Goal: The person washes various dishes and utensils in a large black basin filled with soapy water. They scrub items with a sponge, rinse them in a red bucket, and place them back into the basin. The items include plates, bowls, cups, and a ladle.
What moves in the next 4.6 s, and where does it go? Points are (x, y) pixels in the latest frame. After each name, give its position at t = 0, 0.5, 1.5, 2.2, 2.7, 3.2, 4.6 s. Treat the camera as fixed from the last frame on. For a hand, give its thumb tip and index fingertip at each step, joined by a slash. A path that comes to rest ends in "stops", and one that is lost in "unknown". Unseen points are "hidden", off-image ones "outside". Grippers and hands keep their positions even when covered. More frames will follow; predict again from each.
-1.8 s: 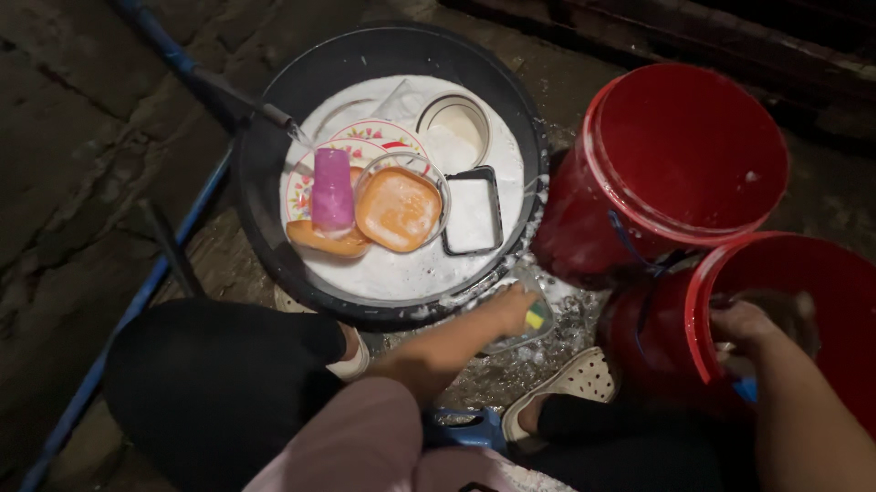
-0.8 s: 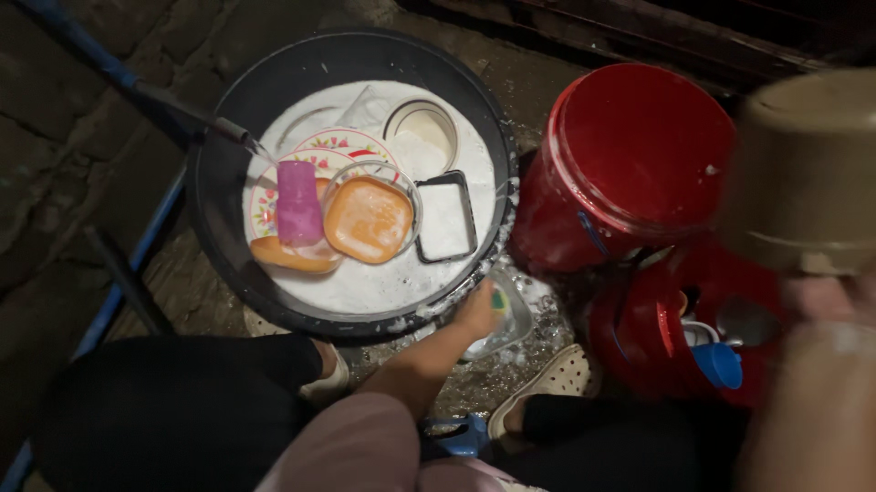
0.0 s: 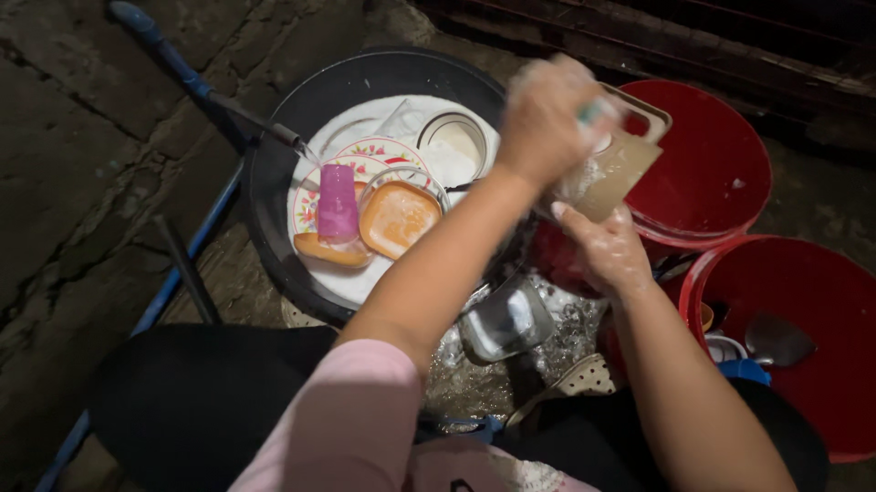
yellow-green sponge: (593, 115) (598, 140) (516, 119) (540, 229) (549, 245) (563, 267) (573, 173)
tan plastic pitcher: (602, 164) (555, 155) (563, 191) (574, 204) (549, 251) (548, 247) (548, 186)
left hand: (625, 113)/(609, 110) (607, 130)/(596, 123) (500, 100)/(512, 105) (545, 241)/(557, 225) (586, 212)/(627, 230) (589, 277)/(583, 268) (580, 211)/(606, 167)
right hand: (558, 211)/(561, 181) (550, 208)/(548, 191) (607, 174)/(568, 165) (625, 185)/(634, 176) (550, 238)/(593, 214) (591, 187)/(604, 208) (631, 176)/(594, 201)

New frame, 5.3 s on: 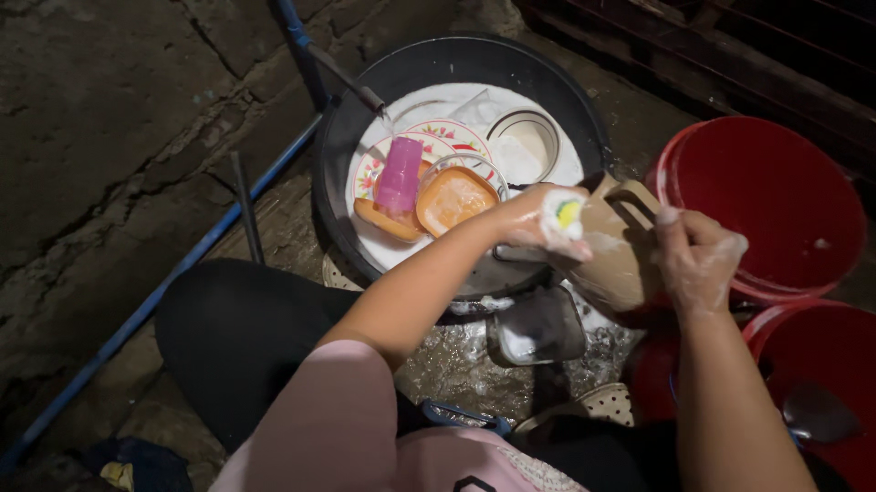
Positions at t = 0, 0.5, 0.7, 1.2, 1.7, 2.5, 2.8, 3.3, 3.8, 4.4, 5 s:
yellow-green sponge: (565, 215) (417, 123) (390, 124) (415, 104) (580, 239) (542, 310) (541, 310) (542, 303) (632, 271) (665, 230) (687, 217)
tan plastic pitcher: (616, 249) (453, 114) (432, 105) (419, 71) (418, 84) stops
white bowl with red mark: (773, 404) (773, 404) (773, 404) (773, 404) hidden hidden hidden (767, 381) outside (689, 234) (692, 222)
left hand: (587, 257)/(581, 223) (434, 120)/(422, 117) (400, 111)/(405, 125) (428, 95)/(413, 92) (583, 252)/(591, 243) (522, 331)/(553, 318) (532, 320)/(550, 317) (535, 318)/(550, 316) (626, 281)/(629, 265) (637, 250)/(678, 215) (694, 274)/(710, 190)
right hand: (667, 209)/(664, 227) (760, 230)/(777, 223) (791, 277)/(812, 270) (773, 383)/(795, 370) (744, 399)/(765, 372) (735, 391)/(731, 396) (716, 392)/(714, 396) (782, 414)/(788, 365) outside (782, 219)/(728, 206) (781, 211)/(737, 193)

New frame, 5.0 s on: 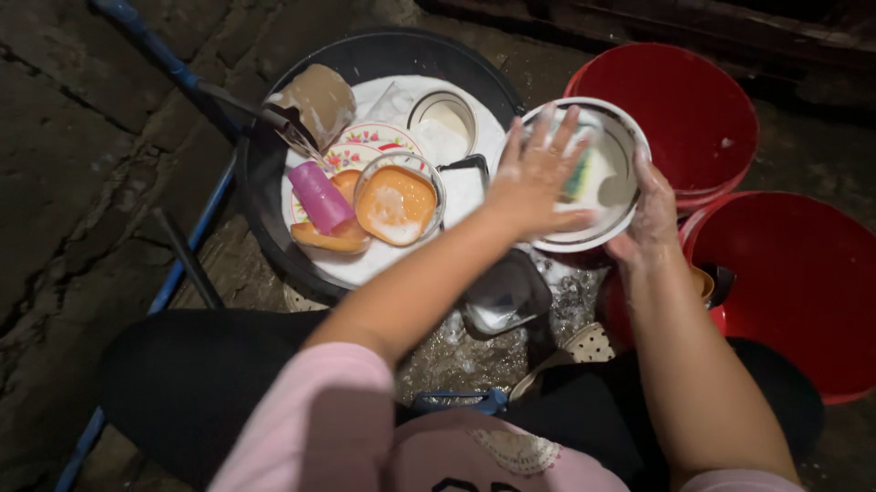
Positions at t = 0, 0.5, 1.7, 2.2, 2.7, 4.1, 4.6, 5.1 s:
yellow-green sponge: (572, 171) (542, 176) (594, 189) (588, 169) (524, 177) (506, 225) (407, 277) (437, 275)
white bowl with red mark: (578, 175) (572, 175) (586, 177) (574, 197) (581, 186) (542, 208) (456, 203) (458, 184)
left hand: (591, 223)/(585, 140) (558, 226)/(564, 156) (604, 225)/(611, 180) (595, 167)/(602, 140) (542, 187)/(522, 158) (514, 233)/(504, 210) (414, 289)/(406, 271) (417, 266)/(412, 267)
right hand: (642, 146)/(608, 138) (638, 150)/(604, 145) (658, 154)/(622, 159) (617, 157)/(590, 187) (657, 146)/(623, 148) (574, 170)/(556, 180) (442, 237)/(443, 232) (444, 279)/(449, 275)

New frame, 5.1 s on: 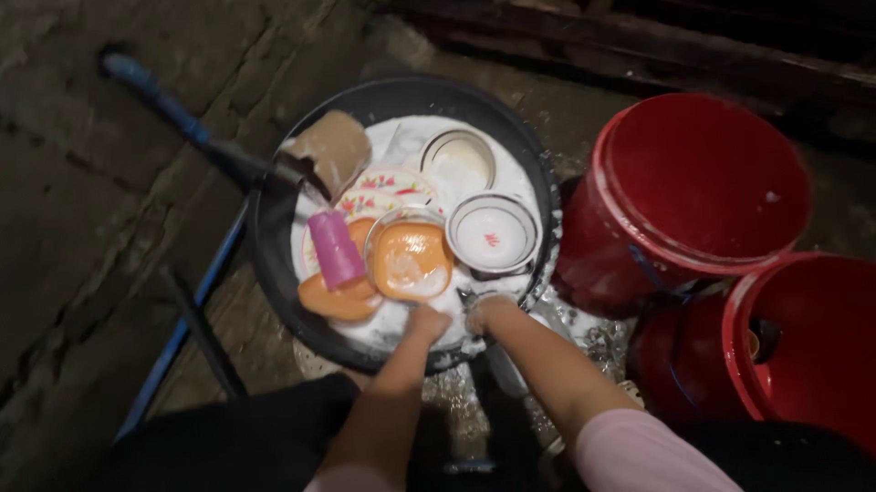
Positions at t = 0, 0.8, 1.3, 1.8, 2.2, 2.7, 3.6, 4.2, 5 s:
yellow-green sponge: (468, 325) (535, 328) (536, 326) (537, 333) (561, 340) (571, 214) (638, 235) (542, 163) (580, 248)
orange square bowl: (751, 343) (751, 343) (741, 330) (749, 339) outside (604, 247) (579, 216) (593, 216) (603, 234)
left hand: (447, 315)/(441, 315) (549, 326)/(533, 316) (533, 367)/(550, 342) (539, 351)/(542, 343) (561, 350)/(555, 321) (593, 226)/(563, 185) (644, 260)/(646, 239) (562, 153)/(561, 167) (618, 297)/(587, 227)
right hand: (474, 327)/(479, 321) (750, 306)/(748, 315) (755, 359)/(737, 340) (765, 356)/(764, 346) (866, 301)/outside (631, 224)/(614, 214) (675, 223)/(618, 215) (629, 228)/(577, 223) (678, 217)/(637, 203)

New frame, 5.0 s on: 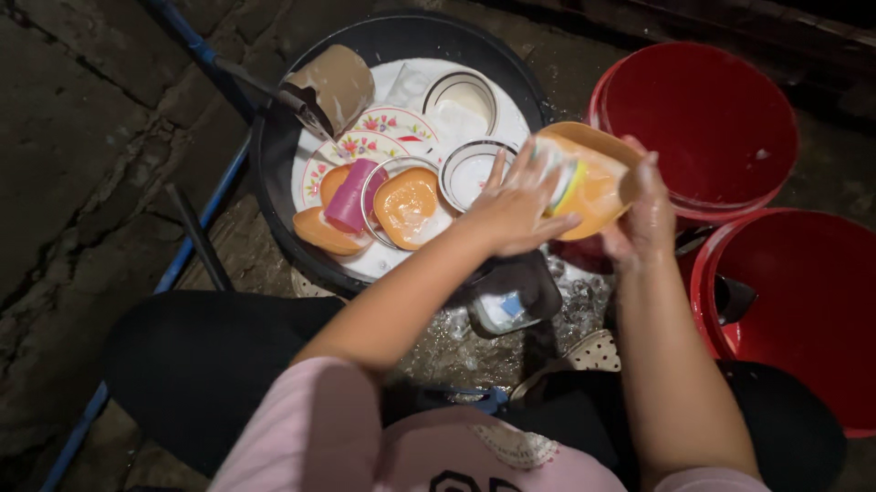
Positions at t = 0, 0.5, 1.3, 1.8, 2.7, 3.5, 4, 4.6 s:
yellow-green sponge: (560, 182) (560, 179) (491, 204) (435, 141) (527, 293) (544, 297) (566, 228) (538, 212)
orange square bowl: (586, 180) (583, 175) (465, 162) (385, 130) (399, 137) stops
small black cup: (734, 298) (734, 298) (734, 298) (734, 298) hidden (754, 283) (681, 255) (535, 198)
left hand: (588, 226)/(569, 165) (591, 227)/(573, 162) (489, 209)/(504, 192) (438, 152)/(432, 122) (516, 321)/(515, 312) (525, 318)/(539, 296) (558, 231)/(557, 205) (541, 243)/(542, 219)
right hand: (653, 156)/(619, 144) (649, 154)/(618, 141) (622, 147)/(609, 139) (743, 274)/(760, 271) (678, 311)/(685, 295) (760, 298)/(790, 282) unknown

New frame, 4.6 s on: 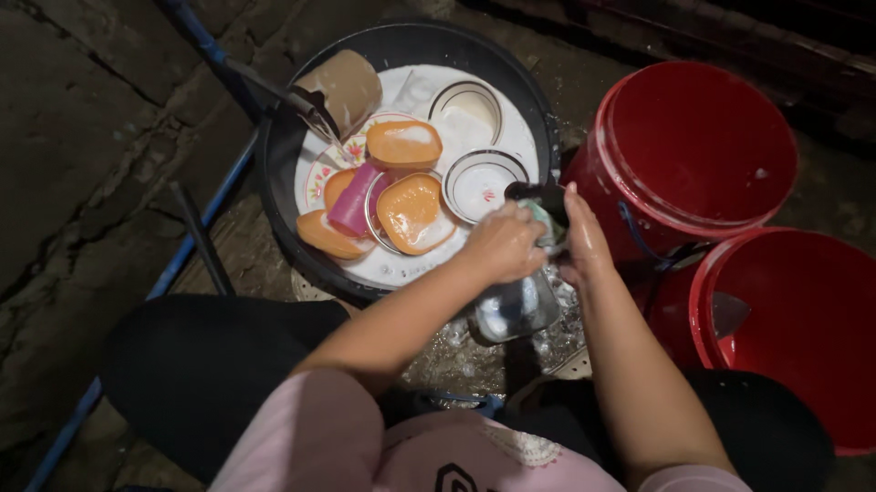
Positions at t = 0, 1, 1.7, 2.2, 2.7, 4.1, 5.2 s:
yellow-green sponge: (538, 221) (567, 228) (581, 176) (577, 181) (569, 221) (548, 305) (539, 306)
small black cup: (539, 208) (572, 226) (574, 200) (583, 204) (576, 211) (421, 201) (421, 201)
metal spatula: (728, 313) (728, 313) (728, 313) (728, 313) (728, 313) (728, 313) (869, 285)
left hand: (541, 251)/(542, 229) (567, 261)/(568, 220) (581, 202)/(581, 175) (587, 228)/(594, 196) (583, 228)/(579, 208) (548, 314)/(548, 299) (537, 322)/(540, 300)
right hand: (576, 186)/(547, 191) (598, 180)/(546, 194) (598, 184)/(574, 197) (637, 188)/(593, 172) (604, 174)/(562, 176) (660, 346)/(669, 334) (716, 314)/(739, 279)

